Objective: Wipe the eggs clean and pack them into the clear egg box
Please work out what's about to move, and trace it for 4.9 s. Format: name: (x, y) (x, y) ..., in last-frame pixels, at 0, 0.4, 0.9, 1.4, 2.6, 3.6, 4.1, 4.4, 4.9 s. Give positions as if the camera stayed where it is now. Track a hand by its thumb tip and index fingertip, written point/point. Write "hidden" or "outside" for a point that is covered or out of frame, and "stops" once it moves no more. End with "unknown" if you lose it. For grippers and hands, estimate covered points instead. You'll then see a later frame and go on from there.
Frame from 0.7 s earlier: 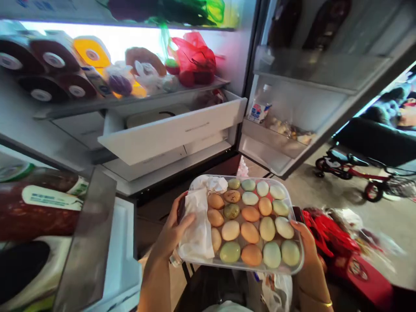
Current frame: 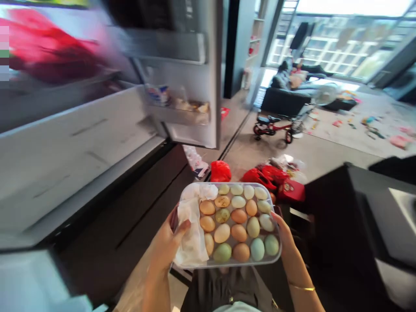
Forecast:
clear egg box filled with eggs: (228, 224) (344, 251) outside outside outside hidden hidden hidden hidden
small translucent plastic bag with green print: hidden hidden (231, 204) (231, 204) (231, 204) (227, 205) (226, 205) (230, 209) (237, 216)
left hand: (190, 216)/(184, 204) (288, 212)/(278, 201) (356, 256)/(345, 242) (371, 265)/(360, 256) (342, 248)/(334, 236) (221, 228)/(221, 226) (227, 209)/(228, 208) (218, 211)/(219, 209) (225, 210)/(226, 209)
right hand: (268, 211)/(260, 212) (390, 284)/(370, 271) outside outside unknown

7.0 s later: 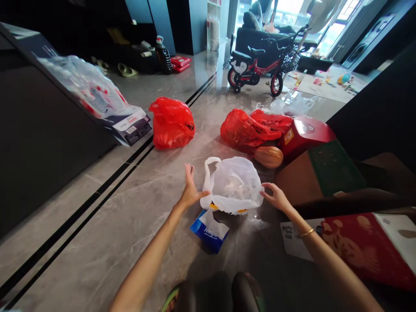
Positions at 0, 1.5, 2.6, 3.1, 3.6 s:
white plastic bag with orange and black print: (233, 185) (247, 209) (234, 200) (259, 206) hidden
left hand: (212, 191)/(190, 164) (248, 197)/(249, 201) (214, 178)/(216, 183) (233, 184)/(237, 177) unknown
right hand: (260, 189)/(262, 183) (250, 201)/(250, 206) (269, 211)/(266, 212) (283, 220)/(285, 214) unknown

